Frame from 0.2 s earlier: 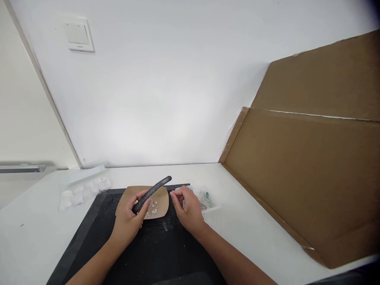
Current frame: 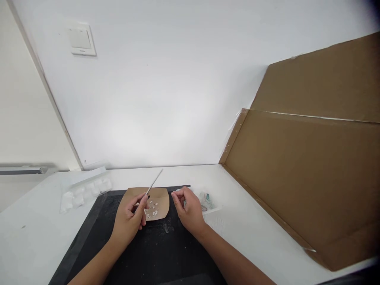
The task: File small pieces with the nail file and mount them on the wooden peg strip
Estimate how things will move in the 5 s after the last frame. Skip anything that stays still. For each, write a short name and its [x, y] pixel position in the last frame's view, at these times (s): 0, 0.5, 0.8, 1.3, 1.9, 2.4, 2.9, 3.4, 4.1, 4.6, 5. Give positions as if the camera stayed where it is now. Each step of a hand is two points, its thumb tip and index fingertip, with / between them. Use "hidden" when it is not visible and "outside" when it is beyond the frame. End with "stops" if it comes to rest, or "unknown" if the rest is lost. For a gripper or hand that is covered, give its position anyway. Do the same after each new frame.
black curved nail file: [150, 188] [148, 187] [155, 191] [158, 193] [151, 189] [158, 195] [165, 200] stops
small pale piece: [172, 193] [169, 197] [168, 199] [170, 197] [168, 196] [167, 202] [169, 198] [171, 197] [163, 206] stops
left hand: [148, 197]/[149, 198] [146, 196]/[152, 205] [149, 199]/[155, 205] [150, 202]/[159, 206] [146, 197]/[153, 200] [152, 202]/[158, 209] [158, 211]/[160, 221] [159, 211]/[157, 224] stops
right hand: [174, 194]/[174, 197] [171, 197]/[172, 200] [170, 199]/[170, 202] [174, 196]/[172, 199] [171, 199]/[168, 195] [167, 203]/[169, 206] [171, 199]/[173, 203] [172, 198]/[175, 202] [166, 207]/[168, 212] stops

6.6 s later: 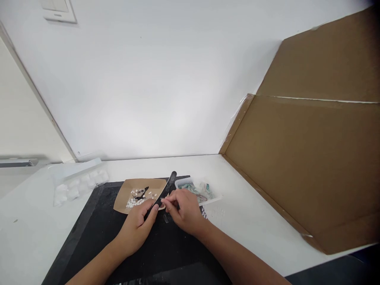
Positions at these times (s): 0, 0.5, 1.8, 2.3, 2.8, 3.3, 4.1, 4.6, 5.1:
small pale piece: [161, 199] [163, 198] [174, 186] [169, 191] [160, 204] [163, 196] [170, 189] [169, 191] [164, 198]
left hand: [160, 205]/[157, 219] [159, 204]/[157, 217] [161, 207]/[167, 211] [161, 208]/[165, 217] [160, 206]/[162, 217] [159, 205]/[159, 217] [161, 208]/[165, 214] [161, 207]/[163, 216] [162, 209]/[162, 219]
right hand: [164, 200]/[169, 205] [165, 199]/[170, 204] [176, 186]/[178, 192] [170, 192]/[174, 198] [162, 204]/[168, 208] [165, 197]/[169, 202] [171, 190]/[175, 196] [168, 192]/[173, 198] [165, 197]/[170, 203]

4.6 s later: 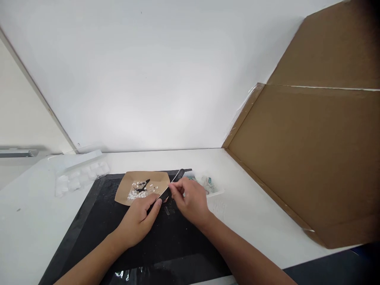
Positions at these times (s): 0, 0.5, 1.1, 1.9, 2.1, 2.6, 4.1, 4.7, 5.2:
small pale piece: [170, 184] [165, 190] [179, 175] [175, 179] [161, 195] [173, 181] [160, 198] [159, 201] [170, 186]
left hand: [162, 199]/[164, 208] [163, 201]/[163, 211] [164, 202]/[163, 212] [163, 200]/[163, 211] [163, 200]/[163, 209] [163, 200]/[163, 208] [160, 197]/[156, 210] stops
right hand: [170, 185]/[174, 190] [167, 190]/[171, 195] [180, 175]/[184, 181] [176, 180]/[180, 186] [164, 195]/[170, 200] [174, 182]/[178, 187] [162, 200]/[168, 202] [162, 201]/[167, 203] [172, 188]/[175, 192]

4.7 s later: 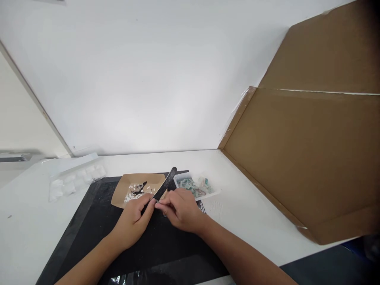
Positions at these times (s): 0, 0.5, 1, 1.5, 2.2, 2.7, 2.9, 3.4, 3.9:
small pale piece: [156, 203] [166, 188] [175, 179] [169, 185] [173, 181] [176, 178] [158, 199] [162, 192] [168, 186]
right hand: [159, 204]/[164, 205] [168, 190]/[172, 194] [177, 179]/[179, 184] [171, 186]/[176, 191] [174, 182]/[177, 187] [177, 179]/[180, 185] [161, 200]/[167, 202] [165, 193]/[170, 198] [169, 186]/[173, 192]

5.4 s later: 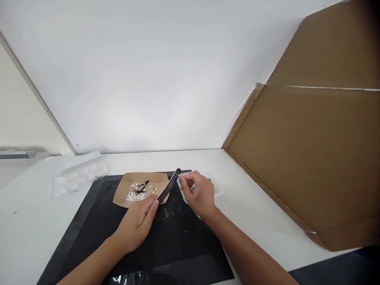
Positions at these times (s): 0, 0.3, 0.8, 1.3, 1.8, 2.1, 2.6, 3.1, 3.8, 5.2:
small pale piece: [179, 176] [165, 193] [171, 184] [165, 192] [159, 202] [169, 185] [188, 167] [200, 174] hidden hidden
left hand: [159, 200]/[157, 215] [157, 198]/[154, 213] [158, 199]/[155, 214] [158, 200]/[154, 214] [158, 199]/[153, 214] [157, 199]/[153, 213] [157, 199]/[157, 210] [157, 198]/[157, 208] [156, 198]/[160, 201] [156, 199]/[162, 199]
right hand: [180, 175]/[183, 182] [167, 192]/[172, 198] [174, 183]/[179, 189] [167, 192]/[174, 197] [162, 202]/[168, 203] [168, 192]/[170, 185] [191, 172]/[189, 171] [201, 171]/[202, 174] [204, 172]/[203, 176] [197, 180]/[200, 180]

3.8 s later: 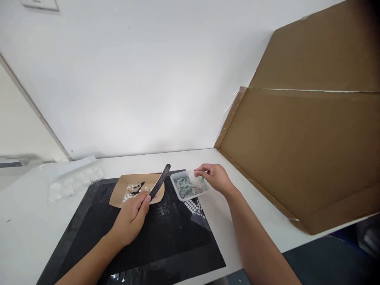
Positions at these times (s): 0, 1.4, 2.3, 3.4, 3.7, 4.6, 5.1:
small pale piece: hidden [190, 179] [186, 175] [159, 193] [159, 195] [160, 192] [165, 183]
left hand: [151, 197]/[155, 201] [150, 198]/[156, 199] [152, 198]/[153, 208] [155, 198]/[154, 209] [153, 197]/[154, 209] [151, 196]/[149, 211] [151, 196]/[149, 212]
right hand: [196, 171]/[195, 175] [190, 179]/[192, 179] [186, 175]/[187, 176] [163, 192]/[162, 194] [164, 190]/[164, 193] [163, 190]/[163, 194] [165, 187]/[165, 189]

